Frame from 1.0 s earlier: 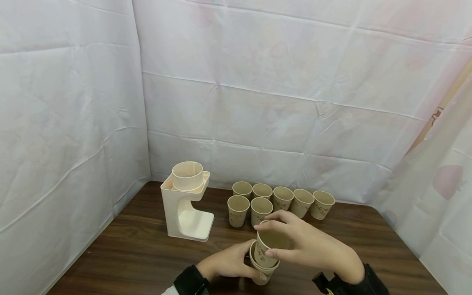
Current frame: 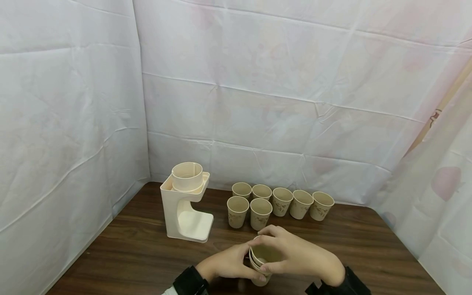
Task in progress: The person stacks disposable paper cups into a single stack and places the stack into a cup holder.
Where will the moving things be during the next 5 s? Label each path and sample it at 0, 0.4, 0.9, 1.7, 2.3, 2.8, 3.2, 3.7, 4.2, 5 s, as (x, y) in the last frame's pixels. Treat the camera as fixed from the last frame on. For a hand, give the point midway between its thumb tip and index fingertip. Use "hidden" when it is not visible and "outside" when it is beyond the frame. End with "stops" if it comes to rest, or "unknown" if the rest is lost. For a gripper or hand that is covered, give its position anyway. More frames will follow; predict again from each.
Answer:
right hand: (255, 260) (254, 263) (254, 264) (254, 260) (257, 250) (259, 238) (263, 219) (263, 208) (258, 206) (250, 206)

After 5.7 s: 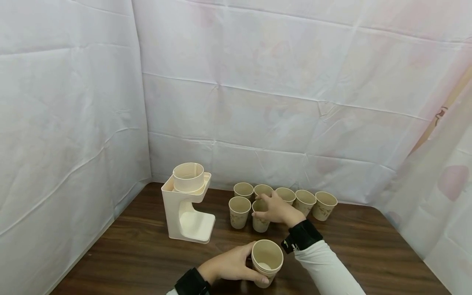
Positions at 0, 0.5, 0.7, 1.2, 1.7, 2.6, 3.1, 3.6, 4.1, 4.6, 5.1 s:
tan paper cup: (260, 216) (263, 216) (265, 214) (269, 211) (272, 214) (273, 234) (272, 244) (271, 249) (268, 256) stops
right hand: (253, 208) (256, 208) (259, 206) (263, 204) (264, 206) (263, 228) (261, 240) (260, 249) (257, 257) stops

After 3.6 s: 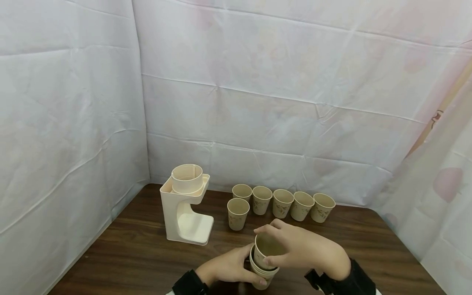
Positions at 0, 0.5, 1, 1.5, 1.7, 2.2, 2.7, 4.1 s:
tan paper cup: (268, 250) (265, 257) stops
right hand: (258, 250) (255, 258) (255, 261) (253, 259) (253, 257) (253, 242) (249, 223) (230, 208)

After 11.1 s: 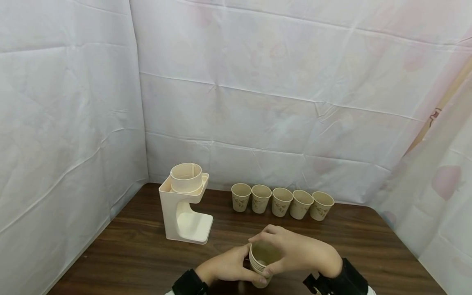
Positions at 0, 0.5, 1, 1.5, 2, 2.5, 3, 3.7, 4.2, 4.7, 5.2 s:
right hand: (256, 261) (254, 259) (262, 250) (286, 236) (308, 221) (322, 209) (326, 203) (320, 201) stops

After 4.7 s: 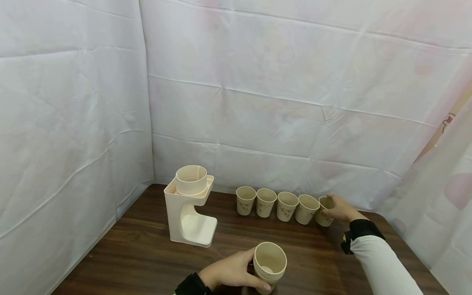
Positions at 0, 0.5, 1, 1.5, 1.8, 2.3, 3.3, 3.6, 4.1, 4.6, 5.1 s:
tan paper cup: (325, 211) (328, 211) (333, 212) (333, 213) (328, 211) (318, 215) (294, 231) (284, 238) (274, 251) (272, 258) (270, 261)
right hand: (326, 205) (327, 205) (330, 205) (329, 203) (324, 202) (313, 207) (289, 224) (280, 233) (266, 248) (263, 261) (260, 267)

